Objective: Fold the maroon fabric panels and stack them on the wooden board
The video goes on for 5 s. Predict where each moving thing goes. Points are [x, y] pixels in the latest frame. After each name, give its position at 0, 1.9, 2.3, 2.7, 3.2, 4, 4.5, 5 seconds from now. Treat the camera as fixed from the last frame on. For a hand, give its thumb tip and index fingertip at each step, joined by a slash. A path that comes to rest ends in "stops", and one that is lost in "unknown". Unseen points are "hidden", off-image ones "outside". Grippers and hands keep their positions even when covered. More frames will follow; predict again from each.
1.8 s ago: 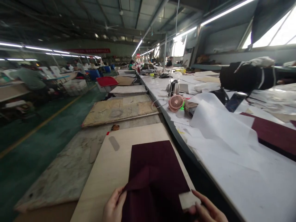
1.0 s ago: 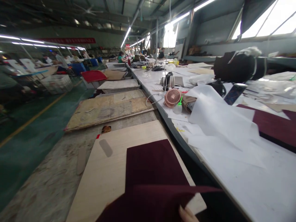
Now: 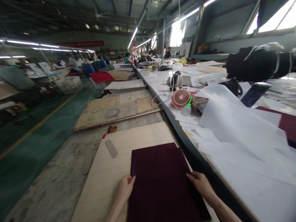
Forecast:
maroon fabric panel: [163, 184] [181, 165] stops
right hand: [186, 174]/[191, 181] outside/[232, 218] unknown

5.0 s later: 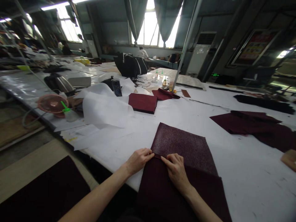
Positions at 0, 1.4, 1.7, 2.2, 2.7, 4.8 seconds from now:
maroon fabric panel: [180, 197] [179, 200] [180, 202] [184, 204] [182, 202] outside
left hand: [150, 157]/[155, 156] [159, 166]/[168, 159] [165, 169]/[174, 161] [179, 174]/[188, 168] [193, 179]/[202, 173] outside
right hand: [167, 162]/[160, 157] [182, 168]/[175, 163] [192, 172]/[185, 167] [208, 179]/[199, 173] [219, 183]/[210, 177] outside

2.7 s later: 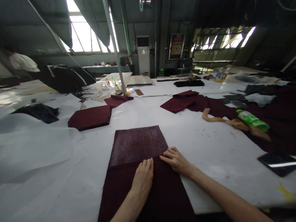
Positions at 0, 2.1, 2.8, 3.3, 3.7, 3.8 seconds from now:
maroon fabric panel: [144, 196] outside hidden hidden hidden outside
left hand: [149, 169]/[155, 158] outside unknown
right hand: [166, 159]/[159, 158] outside unknown

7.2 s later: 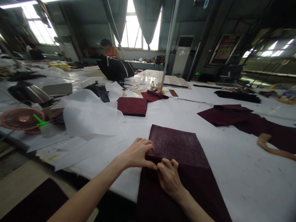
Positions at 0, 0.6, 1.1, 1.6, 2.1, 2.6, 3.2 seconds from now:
left hand: [154, 165]/[152, 154] [153, 171]/[153, 165] [149, 159]/[152, 159] [148, 162]/[151, 161] [147, 164]/[150, 160] [154, 169]/[159, 160] [161, 170]/[167, 161]
right hand: [161, 170]/[157, 171] [206, 167]/[209, 163] [161, 159]/[158, 160] [163, 163]/[156, 160] [163, 163]/[156, 161] [168, 164]/[162, 161] [183, 167]/[176, 165]

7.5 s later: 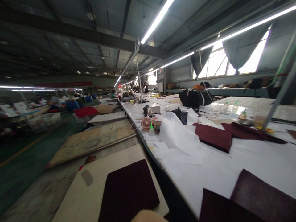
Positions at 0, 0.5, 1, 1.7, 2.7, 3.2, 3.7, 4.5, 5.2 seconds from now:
maroon fabric panel: hidden [169, 221] [115, 212] [128, 198] [129, 194] [141, 173] stops
maroon fabric panel: hidden [237, 220] [237, 220] [237, 220] [237, 220] [237, 220] [237, 220] outside outside

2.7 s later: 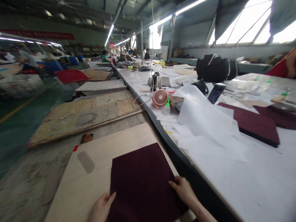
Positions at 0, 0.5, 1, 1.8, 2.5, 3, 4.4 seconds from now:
maroon fabric panel: [143, 184] [157, 160] stops
right hand: [172, 182]/[175, 186] [183, 194]/[187, 189] outside outside unknown

